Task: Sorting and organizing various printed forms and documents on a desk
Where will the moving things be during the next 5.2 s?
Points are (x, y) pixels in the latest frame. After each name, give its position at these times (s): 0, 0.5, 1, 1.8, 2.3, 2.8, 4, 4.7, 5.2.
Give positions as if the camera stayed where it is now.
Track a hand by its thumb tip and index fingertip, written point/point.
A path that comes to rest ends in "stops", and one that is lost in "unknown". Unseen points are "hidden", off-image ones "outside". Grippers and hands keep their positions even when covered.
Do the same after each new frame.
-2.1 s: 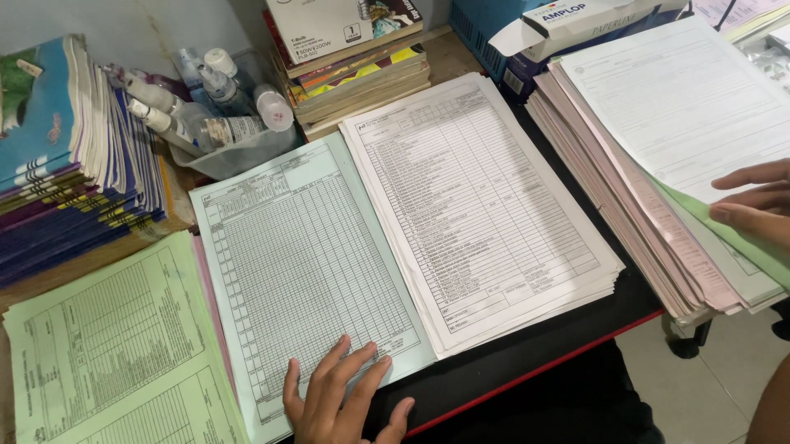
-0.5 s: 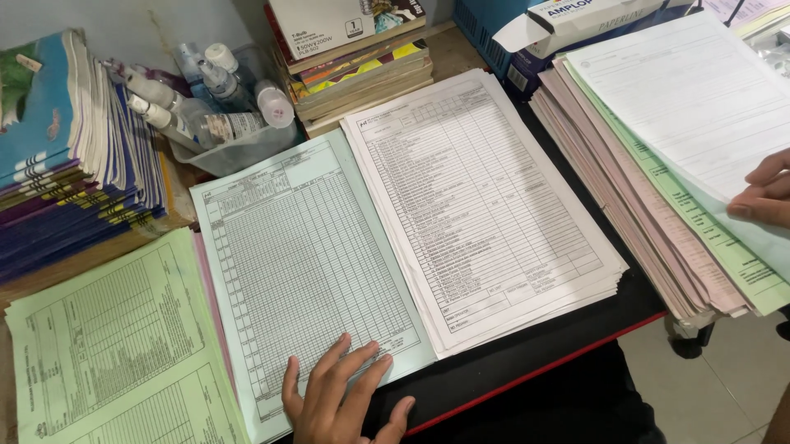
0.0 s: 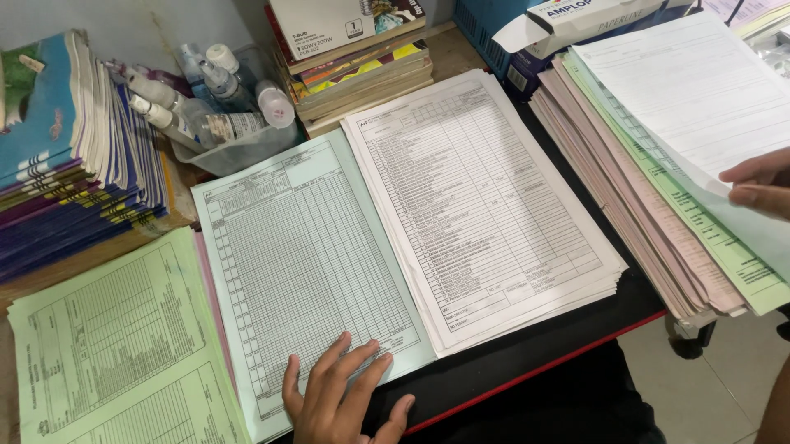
white form with faint lines: (704, 117) (622, 154) (494, 212) (479, 207) stops
light blue grid form: (642, 146) (642, 146) (642, 146) (642, 146) (642, 146) (642, 146) (683, 129) (594, 219) (381, 309)
left hand: (410, 393)/(390, 365) (409, 391)/(391, 363) (406, 392)/(385, 361) (408, 390)/(386, 363) (410, 392)/(388, 365) (412, 390)/(392, 361) (410, 391)/(391, 362) (410, 391)/(389, 361) (363, 423)/outside

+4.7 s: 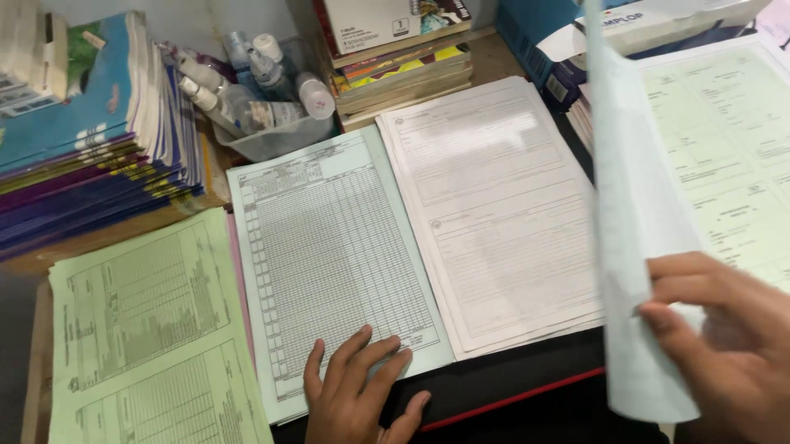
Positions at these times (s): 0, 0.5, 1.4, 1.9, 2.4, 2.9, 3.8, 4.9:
light blue grid form: (636, 234) (394, 311) (343, 287) (337, 273) (323, 265) stops
green four-panel form: (734, 154) (734, 154) (734, 154) (734, 154) (734, 154) (695, 154) (341, 340) (125, 378)
left hand: (425, 390)/(406, 357) (379, 415)/(375, 441) (373, 434)/(382, 409) (392, 402)/(389, 387) (401, 384)/(393, 370) (405, 386)/(394, 372) (349, 362)/(395, 376) (70, 411)/(22, 373)
right hand: (653, 293)/(653, 292) outside/(360, 413) (414, 420)/(397, 402) (406, 408)/(404, 376) (680, 231)/(712, 183) (689, 246)/(718, 216) outside outside

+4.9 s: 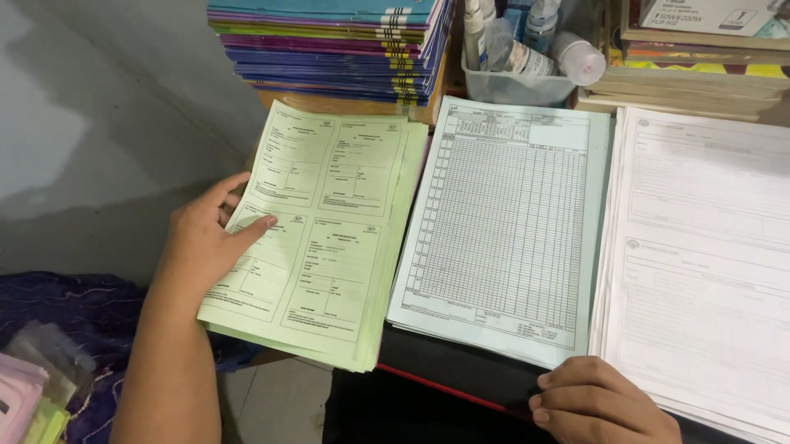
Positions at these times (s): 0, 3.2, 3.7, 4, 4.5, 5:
green four-panel form: (309, 222) (356, 200) stops
left hand: (271, 222)/(255, 178) (494, 419)/(475, 418) (496, 427)/(474, 423) (497, 420)/(477, 420) (528, 409)/(529, 408) (537, 421)/(534, 413)

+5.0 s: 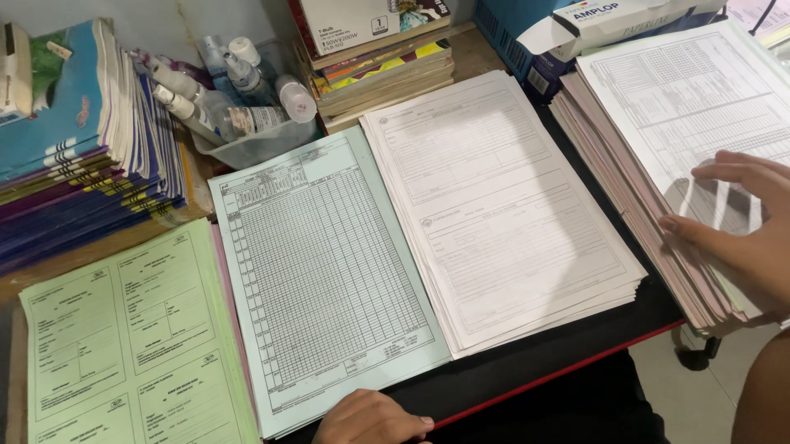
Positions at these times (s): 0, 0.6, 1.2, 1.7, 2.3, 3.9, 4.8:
white form with tables: (697, 130) (694, 131) (695, 131) (694, 133) (723, 125) (505, 226) (489, 213)
left hand: (428, 428)/(426, 420) (438, 436)/(428, 424) (435, 438)/(408, 430) (435, 436)/(430, 421) (430, 427)/(428, 412) (396, 405)/(397, 387) (411, 407)/(411, 394)
right hand: (667, 221)/(698, 180) (677, 217)/(692, 183) (681, 214)/(673, 185) (683, 216)/(675, 186) (710, 202)/(717, 202) (566, 329)/(546, 293) (573, 317)/(574, 272)

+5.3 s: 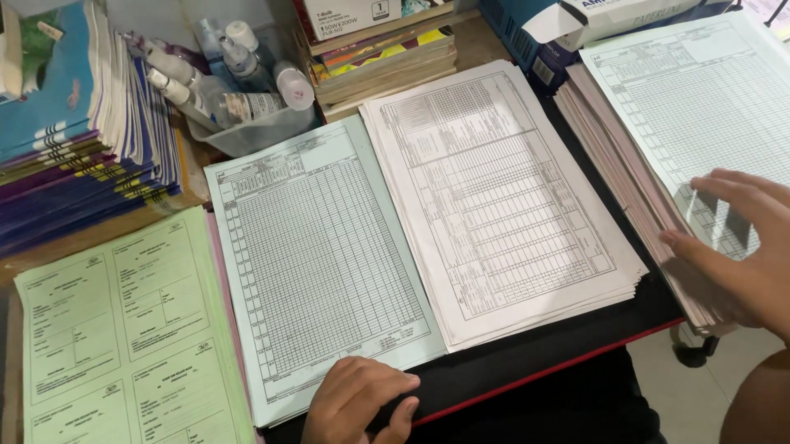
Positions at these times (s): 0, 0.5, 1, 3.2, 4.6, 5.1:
light blue grid form: (704, 130) (710, 131) (711, 134) hidden (301, 294) (318, 265)
left hand: (413, 396)/(416, 385) (414, 396)/(415, 386) (415, 397)/(417, 386) (421, 395)/(419, 384) outside/(313, 422) (375, 383)/(368, 363)
right hand: (666, 237)/(699, 181) (707, 201)/(708, 199) (676, 223)/(699, 214) unknown

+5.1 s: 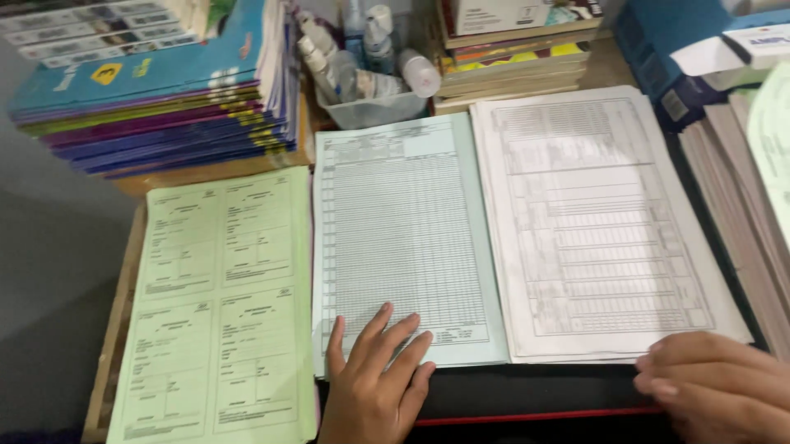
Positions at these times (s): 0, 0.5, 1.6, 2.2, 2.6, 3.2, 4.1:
green two-panel form: (773, 136) (773, 136) (602, 233) (275, 348) (215, 312) (196, 318) (216, 312)
left hand: (432, 366)/(431, 345) (449, 364)/(440, 334) (466, 377)/(443, 340) (232, 429)/(245, 412) (126, 427)/(121, 375) outside/(22, 391) (146, 417)/(80, 391)

